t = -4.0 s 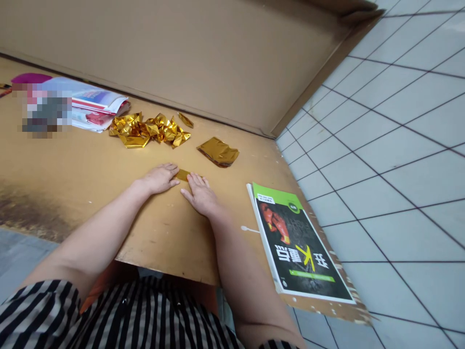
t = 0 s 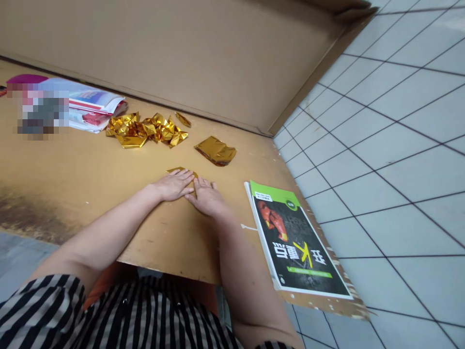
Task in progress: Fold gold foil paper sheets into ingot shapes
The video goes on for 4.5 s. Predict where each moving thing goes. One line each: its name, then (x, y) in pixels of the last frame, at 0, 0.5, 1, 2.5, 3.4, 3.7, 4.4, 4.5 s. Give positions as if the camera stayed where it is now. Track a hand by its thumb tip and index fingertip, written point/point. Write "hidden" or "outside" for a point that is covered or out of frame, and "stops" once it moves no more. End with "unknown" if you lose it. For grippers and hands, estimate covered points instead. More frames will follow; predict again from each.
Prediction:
left hand: (193, 189)/(194, 177) (180, 186)/(180, 171) (178, 186)/(180, 171) (185, 183)/(186, 170) (191, 186)/(194, 175) (182, 182)/(182, 170) (182, 183)/(184, 172) unknown
right hand: (185, 193)/(192, 178) (183, 192)/(191, 179) (170, 183)/(178, 170) (172, 180)/(181, 169) (181, 190)/(191, 174) unknown

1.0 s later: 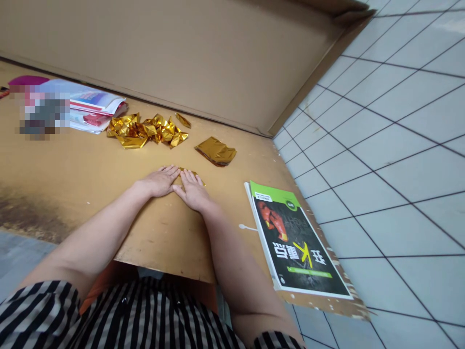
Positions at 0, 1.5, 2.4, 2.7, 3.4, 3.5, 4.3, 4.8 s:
left hand: (178, 186)/(180, 171) (186, 183)/(186, 171) (192, 187)/(194, 175) (183, 183)/(182, 170) (183, 184)/(185, 172) unknown
right hand: (170, 183)/(179, 171) (173, 180)/(182, 169) (181, 190)/(192, 175) unknown

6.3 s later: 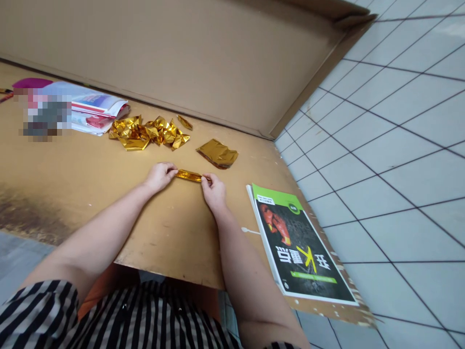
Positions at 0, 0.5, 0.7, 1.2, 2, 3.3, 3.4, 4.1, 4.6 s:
gold foil paper ingot: (189, 175) (188, 177) (188, 177) (188, 177) (187, 178) (188, 177) (189, 176) (189, 177) (138, 123)
left hand: (176, 171)/(177, 173) (175, 172)/(177, 173) (175, 172)/(176, 174) (176, 172)/(175, 175) (177, 172)/(175, 176) (177, 172)/(176, 175) (177, 171)/(176, 174) (176, 171)/(176, 174) (137, 134)/(140, 141)

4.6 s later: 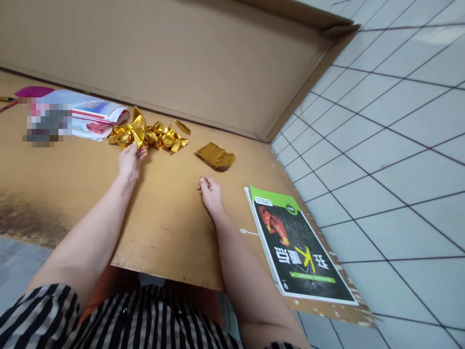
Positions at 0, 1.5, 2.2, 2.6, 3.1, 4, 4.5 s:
gold foil sheet with pale backing: hidden (216, 154) (218, 152) (219, 151) (196, 156) (188, 177) (189, 180)
left hand: (137, 139)/(140, 145) (181, 183)/(184, 184) (181, 183)/(183, 184) (180, 183)/(183, 184) (178, 163)/(176, 163) (178, 174)/(176, 169) (173, 158)/(172, 163)
right hand: (199, 178)/(197, 179) (211, 168)/(209, 166) unknown

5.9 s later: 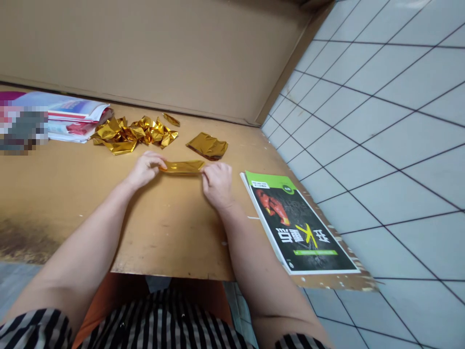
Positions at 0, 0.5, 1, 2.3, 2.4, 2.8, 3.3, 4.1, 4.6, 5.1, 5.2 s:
gold foil sheet with pale backing: (182, 168) (185, 178) stops
left hand: (161, 169)/(164, 170) (177, 184)/(183, 181) (182, 189)/(186, 175) (182, 190)/(182, 175) (181, 190)/(182, 175) (181, 188)/(180, 174) (179, 188)/(181, 174) (182, 188)/(187, 175) (181, 187)/(179, 173) (174, 182)/(174, 170) (174, 183)/(173, 169)
right hand: (203, 172)/(196, 174) (194, 186)/(187, 189) (169, 187)/(172, 170) (173, 187)/(184, 173) (174, 187)/(184, 174) (174, 186)/(184, 173) (168, 187)/(177, 173) (177, 185)/(182, 175) (186, 183)/(186, 175) (195, 183)/(189, 173) (194, 183)/(189, 172)

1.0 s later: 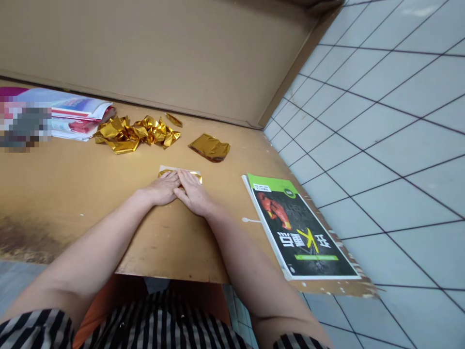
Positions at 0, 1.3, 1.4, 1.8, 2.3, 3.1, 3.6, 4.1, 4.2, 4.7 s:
left hand: (183, 191)/(187, 176) (183, 191)/(184, 176) (183, 191)/(184, 176) (183, 189)/(182, 175) (181, 190)/(183, 175) (184, 189)/(188, 176) (183, 188)/(181, 174) (176, 183)/(175, 170) (176, 184)/(175, 170) (175, 185)/(179, 167)
right hand: (171, 188)/(174, 171) (175, 188)/(185, 175) (176, 188)/(186, 175) (176, 187)/(186, 174) (170, 188)/(179, 174) (179, 186)/(184, 176) (188, 185)/(187, 176) (196, 184)/(191, 174) (196, 185)/(191, 173) (194, 181)/(195, 166)

